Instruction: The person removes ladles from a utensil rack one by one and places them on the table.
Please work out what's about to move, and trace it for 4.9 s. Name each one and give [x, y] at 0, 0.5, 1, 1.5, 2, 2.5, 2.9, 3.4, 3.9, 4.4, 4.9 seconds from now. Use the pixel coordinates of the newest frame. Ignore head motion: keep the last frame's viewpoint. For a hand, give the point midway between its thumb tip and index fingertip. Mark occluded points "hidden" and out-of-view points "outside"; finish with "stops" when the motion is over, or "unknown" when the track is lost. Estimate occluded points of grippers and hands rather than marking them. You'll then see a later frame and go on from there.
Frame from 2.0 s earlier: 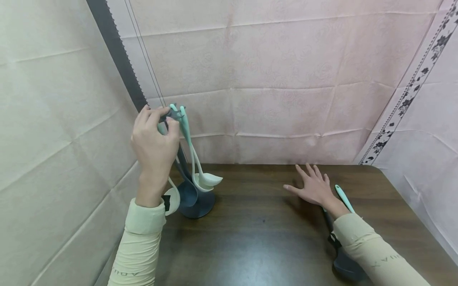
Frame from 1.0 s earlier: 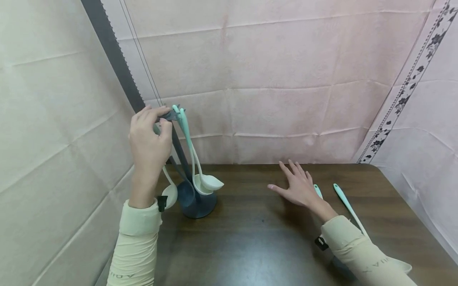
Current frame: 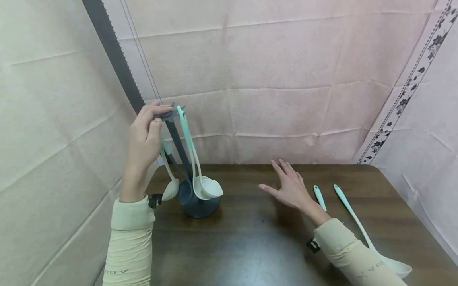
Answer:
left hand: [162, 112] [162, 114] [172, 113] stops
right hand: [265, 173] [256, 160] [247, 148] [230, 143] [218, 139] [207, 139] [196, 138] [188, 140] [184, 140] stops

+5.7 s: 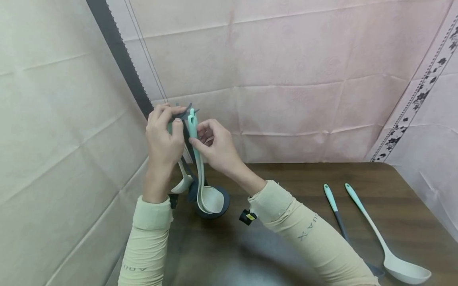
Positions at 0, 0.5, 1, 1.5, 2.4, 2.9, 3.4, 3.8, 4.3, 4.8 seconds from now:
white ladle with mint handle: [200, 171] [204, 173] [206, 172] [203, 170] [205, 169] [207, 174] [210, 177] [213, 179] [219, 180] [222, 180]
right hand: [192, 134] [195, 135] [196, 135] [198, 137] [196, 139] [196, 142] [200, 145] [202, 146] [205, 147] [208, 147]

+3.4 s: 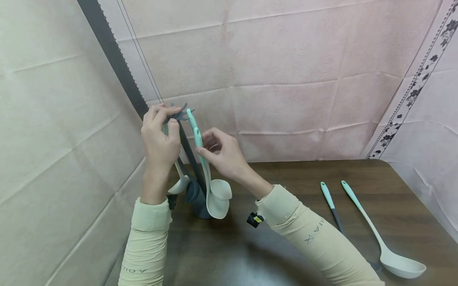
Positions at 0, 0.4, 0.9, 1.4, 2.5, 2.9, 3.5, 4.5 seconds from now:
white ladle with mint handle: [207, 177] [209, 180] [215, 180] [219, 180] [224, 182] [228, 186] [233, 191] [243, 195]
right hand: [196, 145] [199, 146] [201, 147] [204, 147] [210, 148] [212, 149] [217, 152] [226, 155]

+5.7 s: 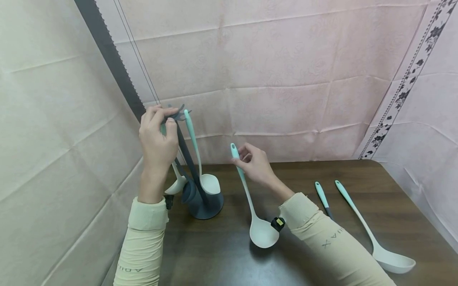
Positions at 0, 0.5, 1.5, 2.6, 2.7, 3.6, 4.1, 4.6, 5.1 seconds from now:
white ladle with mint handle: [249, 198] [254, 198] [265, 202] [280, 207] [281, 208] [290, 212] [295, 214] [299, 215] [302, 217]
right hand: [233, 157] [238, 158] [251, 162] [266, 167] [267, 168] [276, 173] [280, 175] [284, 176] [287, 179]

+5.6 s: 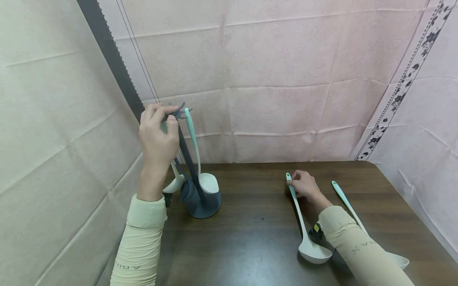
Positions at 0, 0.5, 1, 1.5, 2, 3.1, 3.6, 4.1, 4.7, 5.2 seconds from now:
right hand: [288, 182] [290, 183] [292, 185] [293, 186] [293, 187] [294, 188] stops

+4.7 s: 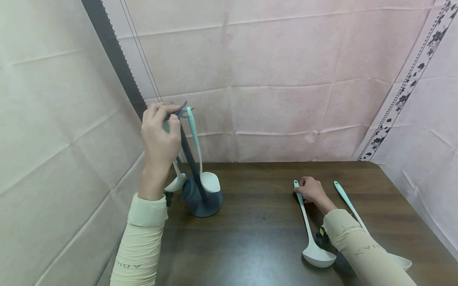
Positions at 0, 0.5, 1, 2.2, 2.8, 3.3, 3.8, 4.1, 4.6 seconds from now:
right hand: [296, 190] [296, 191] [297, 191] [289, 179] [285, 174] [281, 170] [276, 166] [273, 163] [264, 161]

